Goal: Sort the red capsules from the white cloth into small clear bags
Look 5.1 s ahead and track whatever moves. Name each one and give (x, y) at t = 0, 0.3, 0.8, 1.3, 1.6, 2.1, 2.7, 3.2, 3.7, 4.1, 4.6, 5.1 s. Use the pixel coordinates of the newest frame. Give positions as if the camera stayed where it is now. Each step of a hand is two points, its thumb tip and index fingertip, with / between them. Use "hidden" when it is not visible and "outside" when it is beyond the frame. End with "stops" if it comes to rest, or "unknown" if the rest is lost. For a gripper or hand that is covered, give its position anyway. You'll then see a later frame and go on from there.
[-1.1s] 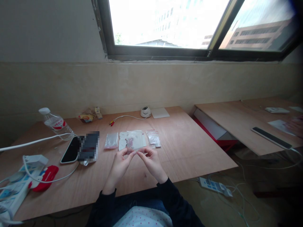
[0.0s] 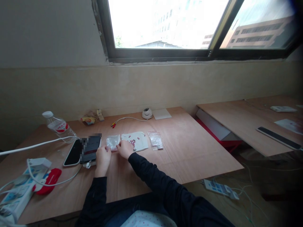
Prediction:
small clear zip bag: (155, 140) (155, 140) (155, 138) (156, 141) (143, 151) (142, 159) (143, 160) (142, 160) (139, 155) (140, 153) (144, 148) (142, 148)
left hand: (109, 147)/(110, 148) (110, 148)/(109, 149) (121, 146)/(120, 142) (133, 147)/(133, 142) (140, 150)/(141, 151) (144, 154)/(143, 160) (144, 157)/(142, 162) (142, 154)/(142, 161) (137, 152)/(137, 153) (137, 153)/(141, 147) (137, 156)/(144, 151) (130, 149)/(136, 145)
right hand: (117, 145)/(119, 148) (117, 146)/(121, 145) (156, 142)/(161, 139) (160, 142)/(160, 140) (150, 150)/(149, 149) (144, 150)/(145, 158) (142, 155)/(144, 161) (140, 151)/(141, 158) (141, 152)/(143, 160) (140, 153)/(139, 160) (143, 149)/(139, 148) (135, 155)/(142, 143)

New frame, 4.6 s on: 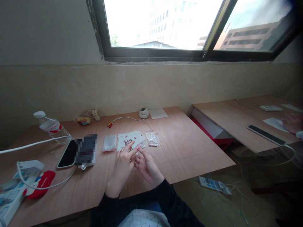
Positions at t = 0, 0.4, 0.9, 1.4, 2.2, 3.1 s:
small clear zip bag: (140, 148) (139, 148) (136, 151) (147, 148) (151, 146) (152, 146)
handful of red capsules: hidden hidden hidden hidden (134, 151) (129, 147)
left hand: (134, 156)/(141, 150) (127, 149)/(132, 144) (133, 154)/(136, 147) unknown
right hand: (139, 148)/(136, 147) (132, 155)/(138, 142) (129, 161)/(139, 144) (138, 152)/(148, 141) (143, 150)/(151, 142) (143, 151)/(150, 142)

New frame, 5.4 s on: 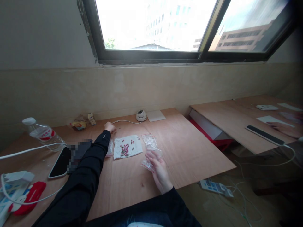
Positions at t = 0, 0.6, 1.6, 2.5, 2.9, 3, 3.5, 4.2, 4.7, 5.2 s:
small clear zip bag: (151, 161) (152, 160) (149, 163) (134, 179) (126, 173) (126, 173) (134, 154) (130, 154) stops
left hand: (117, 126)/(116, 125) (121, 126)/(120, 124) (128, 134)/(129, 134) (130, 157)/(138, 160) (121, 152)/(128, 152) (121, 152)/(128, 151) (131, 163)/(131, 170) (126, 160)/(125, 164) (126, 161)/(126, 163) (129, 163)/(129, 165)
right hand: (149, 158)/(152, 151) (151, 158)/(152, 151) (148, 157)/(148, 153) (131, 165)/(123, 176) (128, 174)/(123, 187) (128, 175)/(125, 187) (135, 160)/(138, 168) (139, 160)/(138, 161) stops

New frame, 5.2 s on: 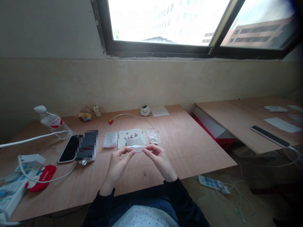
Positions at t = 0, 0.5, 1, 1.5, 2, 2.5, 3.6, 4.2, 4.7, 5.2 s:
small clear zip bag: (136, 145) (136, 145) (136, 145) (136, 145) (138, 144) (138, 143) (129, 148) (108, 139) stops
left hand: (135, 151)/(134, 154) (134, 151)/(134, 154) (137, 153)/(137, 153) (137, 152)/(137, 153) (135, 152)/(135, 153) (134, 152)/(135, 154) (125, 150)/(124, 146) (105, 142)/(106, 139) (103, 143)/(104, 140) (119, 147)/(119, 143)
right hand: (145, 150)/(143, 151) (144, 150)/(143, 151) (143, 150)/(141, 152) (141, 153)/(140, 154) (142, 151)/(141, 153) (141, 153)/(140, 154) (135, 150)/(131, 150) (116, 145)/(115, 137) (115, 146)/(114, 139) (149, 137)/(147, 130)

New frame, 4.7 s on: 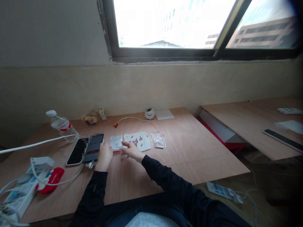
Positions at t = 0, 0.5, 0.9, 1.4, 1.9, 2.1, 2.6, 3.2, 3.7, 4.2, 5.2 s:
small clear zip bag: (159, 140) (155, 136) (158, 142) (160, 146) (150, 159) (149, 161) (147, 162) (147, 162) (147, 164) (145, 159) (147, 157)
left hand: (109, 146)/(110, 143) (125, 150)/(125, 146) (131, 155)/(132, 149) (142, 152)/(142, 146) (144, 155)/(143, 159) (145, 155)/(144, 160) (146, 157)/(146, 163) (146, 159)/(144, 165) (145, 157)/(144, 165) (142, 157)/(141, 163) (138, 159)/(144, 148)
right hand: (121, 149)/(120, 142) (154, 140)/(152, 133) (157, 148)/(154, 143) (161, 146)/(158, 142) (150, 152)/(152, 150) (147, 153)/(147, 160) (146, 155)/(146, 162) (145, 158)/(147, 166) (143, 158)/(144, 164) (144, 157)/(147, 165) (144, 152)/(143, 150)

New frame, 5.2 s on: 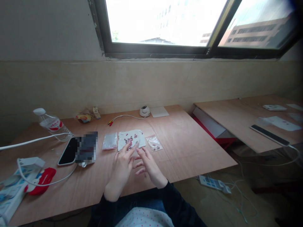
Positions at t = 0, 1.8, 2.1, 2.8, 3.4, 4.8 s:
small clear zip bag: (138, 154) (136, 153) (136, 152) (151, 145) (152, 146) (140, 166)
handful of red capsules: hidden (139, 160) (137, 159) (132, 156) (132, 154) hidden
right hand: (138, 149)/(138, 148) (127, 163)/(140, 143) (128, 163)/(141, 141) (143, 150)/(157, 138) (143, 150)/(156, 138) (138, 156)/(130, 160)

